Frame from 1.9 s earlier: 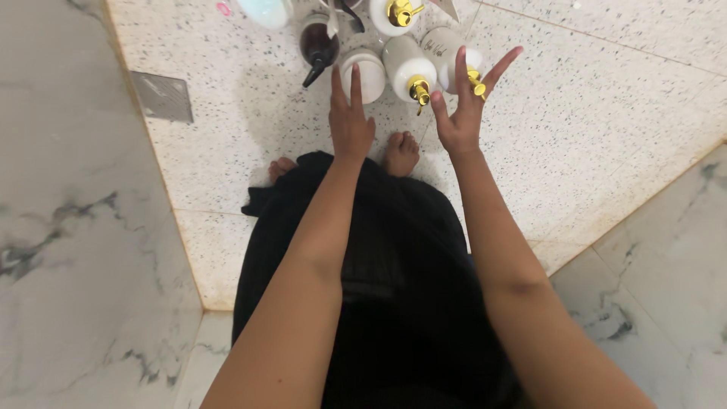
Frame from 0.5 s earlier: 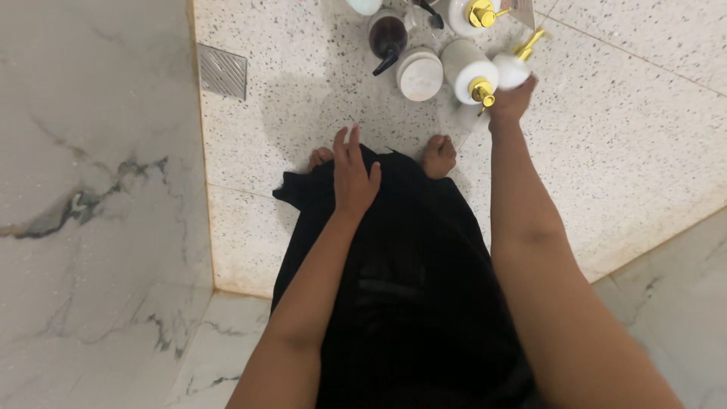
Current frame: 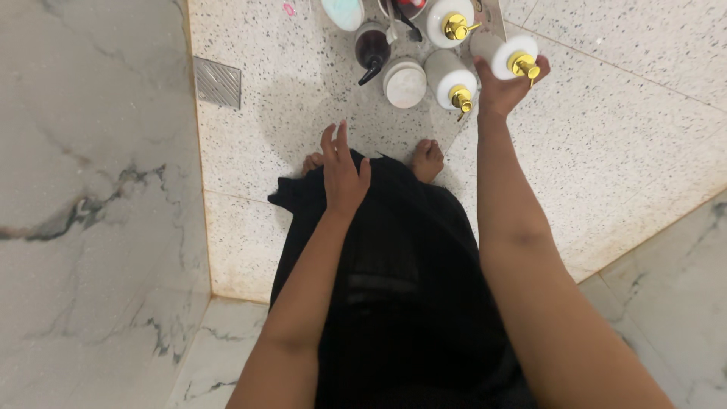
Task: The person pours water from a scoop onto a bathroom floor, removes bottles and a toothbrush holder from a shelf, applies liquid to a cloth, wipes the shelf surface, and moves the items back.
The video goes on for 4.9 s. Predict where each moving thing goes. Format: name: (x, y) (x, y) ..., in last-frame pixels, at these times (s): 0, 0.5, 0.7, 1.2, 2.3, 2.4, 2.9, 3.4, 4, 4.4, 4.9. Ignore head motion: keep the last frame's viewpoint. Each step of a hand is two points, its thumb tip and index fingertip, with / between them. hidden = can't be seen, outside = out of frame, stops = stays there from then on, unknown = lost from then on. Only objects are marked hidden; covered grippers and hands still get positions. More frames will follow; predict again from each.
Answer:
white pump bottle with gold pump: (508, 57) (508, 73) stops
small white scrap: hidden hidden hidden hidden hidden hidden hidden (527, 288) (630, 261) hidden hidden
left hand: (367, 159)/(343, 123) (307, 254)/(239, 213) outside unknown
right hand: (476, 59)/(536, 51) (510, 131)/(578, 108) (465, 201)/(546, 140) unknown

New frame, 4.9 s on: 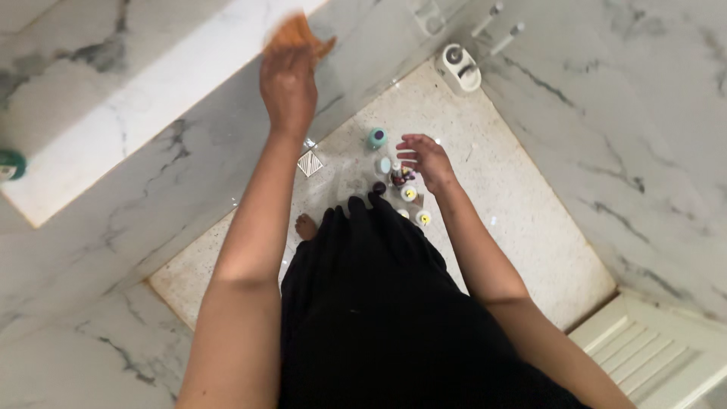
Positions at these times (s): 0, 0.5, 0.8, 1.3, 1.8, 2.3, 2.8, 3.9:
orange scouring cloth: (298, 40) (414, 171) (418, 179) (416, 172) (429, 171) (399, 152) (285, 112) (191, 60)
turquoise cleaner bottle: (376, 139) (376, 139) (376, 139) (380, 136) (366, 141) (330, 165) (200, 229) (176, 208)
purple bottle cap: (378, 135) (378, 135) (378, 135) (381, 136) (363, 136) (322, 152) (149, 213) (114, 185)
left hand: (305, 62)/(310, 50) (414, 159)/(411, 158) (368, 169)/(362, 158) (387, 147)/(377, 120) (379, 145)/(370, 131) (351, 179)/(336, 151) (234, 238)/(185, 207) (193, 227)/(164, 181)
right hand: (414, 140)/(406, 138) (415, 170)/(415, 164) (419, 175)/(419, 175) (416, 170)/(417, 168) (427, 166)/(435, 163) (399, 148)/(399, 132) (272, 121)/(257, 97) (117, 193)/(138, 168)

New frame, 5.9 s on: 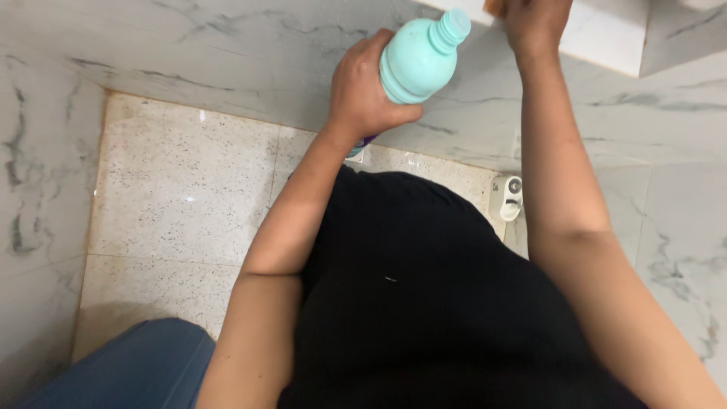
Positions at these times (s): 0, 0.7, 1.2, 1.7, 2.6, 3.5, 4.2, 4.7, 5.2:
orange scouring cloth: (494, 7) (494, 7) (494, 7) (494, 7) (494, 7) (494, 7) (494, 7) (482, 20) (472, 72)
turquoise cleaner bottle: (403, 77) (486, 4) (559, 22) (556, 98) (580, 141) (615, 84) (534, 1) (469, 3) (457, 27)
left hand: (416, 102)/(400, 41) (471, 65)/outside outside unknown
right hand: outside (497, 50)/outside (484, 59)/outside (482, 88)/(540, 28) (502, 113)/(551, 65) (497, 94)/(547, 46) (538, 24)/outside (498, 13)/outside (501, 63)/(491, 51)

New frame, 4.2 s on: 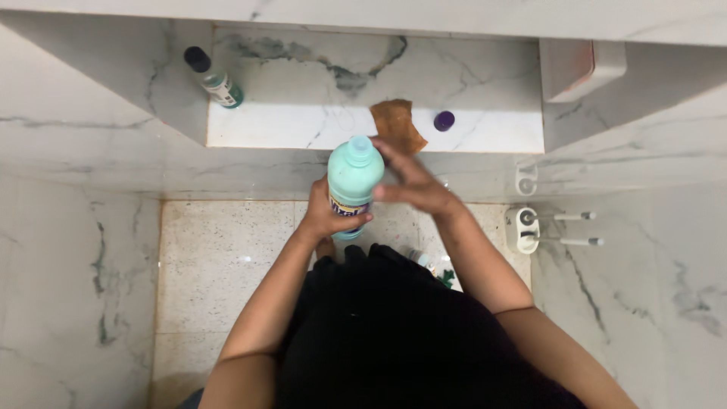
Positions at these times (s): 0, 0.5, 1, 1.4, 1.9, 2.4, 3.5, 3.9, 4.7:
orange scouring cloth: (396, 124) (388, 138) (391, 176) (398, 179) (404, 182) (407, 177) (484, 120) (514, 80) hidden
turquoise cleaner bottle: (353, 185) (328, 188) (316, 210) (313, 217) (309, 216) (309, 216) (291, 93) (283, 96) (283, 96)
left hand: (370, 218)/(363, 182) (336, 215)/(313, 177) (324, 232)/(313, 191) (323, 232)/(316, 197) (321, 232)/(311, 193) (318, 237)/(310, 196) (332, 101)/(293, 75) (401, 199)/(403, 175) (370, 145)/(373, 131)
right hand: (370, 190)/(360, 141) (391, 141)/(399, 118) (403, 175)/(398, 163) (411, 181)/(406, 165) (417, 183)/(412, 169) (421, 180)/(416, 164) (484, 131)/(480, 125) (484, 97)/(515, 73) (498, 70)/(517, 57)

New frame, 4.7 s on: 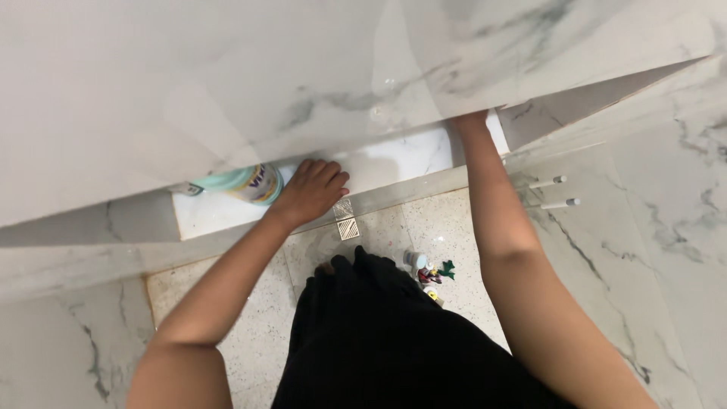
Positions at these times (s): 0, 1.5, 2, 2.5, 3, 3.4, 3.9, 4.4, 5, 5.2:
left hand: (345, 195)/(344, 181) (324, 177)/(322, 167) (326, 176)/(323, 162) (326, 176)/(323, 161) (328, 174)/(324, 158) (327, 172)/(322, 162) (329, 150)/(314, 136) (333, 146)/(321, 139) (333, 152)/(329, 146) (333, 152)/(326, 144)
right hand: (445, 86)/(460, 69) (363, 92)/(368, 79) (387, 84)/(392, 70) (350, 91)/(353, 77) (350, 90)/(354, 75) (389, 78)/(394, 62) (396, 89)/(401, 71) (388, 92)/(393, 74) (401, 93)/(407, 76) (415, 82)/(422, 64)

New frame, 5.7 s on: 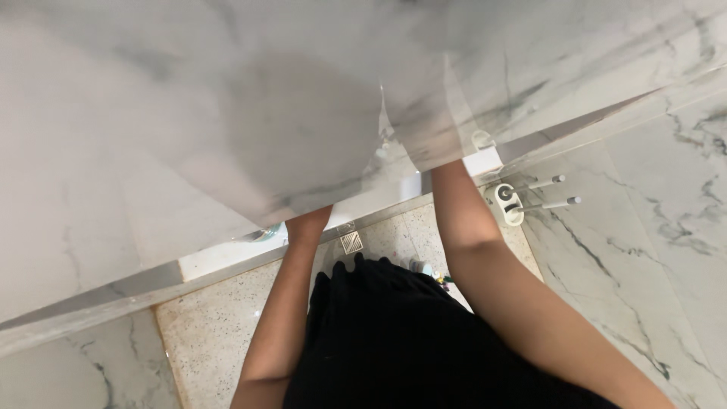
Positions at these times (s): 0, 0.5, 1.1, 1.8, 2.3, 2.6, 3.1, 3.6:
orange scouring cloth: hidden hidden (473, 137) (458, 164) (395, 196) (351, 232) (388, 198) (354, 214)
turquoise cleaner bottle: (264, 234) (264, 234) (264, 234) (264, 234) (264, 234) (264, 234) (264, 234) (220, 216)
purple bottle cap: hidden hidden hidden hidden hidden (322, 257) (242, 282) hidden
left hand: (328, 186)/(318, 176) (331, 188)/(316, 175) (342, 189)/(336, 168) (335, 221)/(332, 198) (337, 234)/(329, 218) (331, 258)/(324, 246) (258, 275)/(240, 267) (268, 228)/(206, 232)
right hand: (394, 77)/(402, 58) (417, 79)/(427, 62) (463, 164)/(463, 135) (450, 183)/(442, 161) (395, 221)/(377, 203) (358, 253)/(343, 235) (380, 219)/(370, 198) (355, 233)/(341, 214)

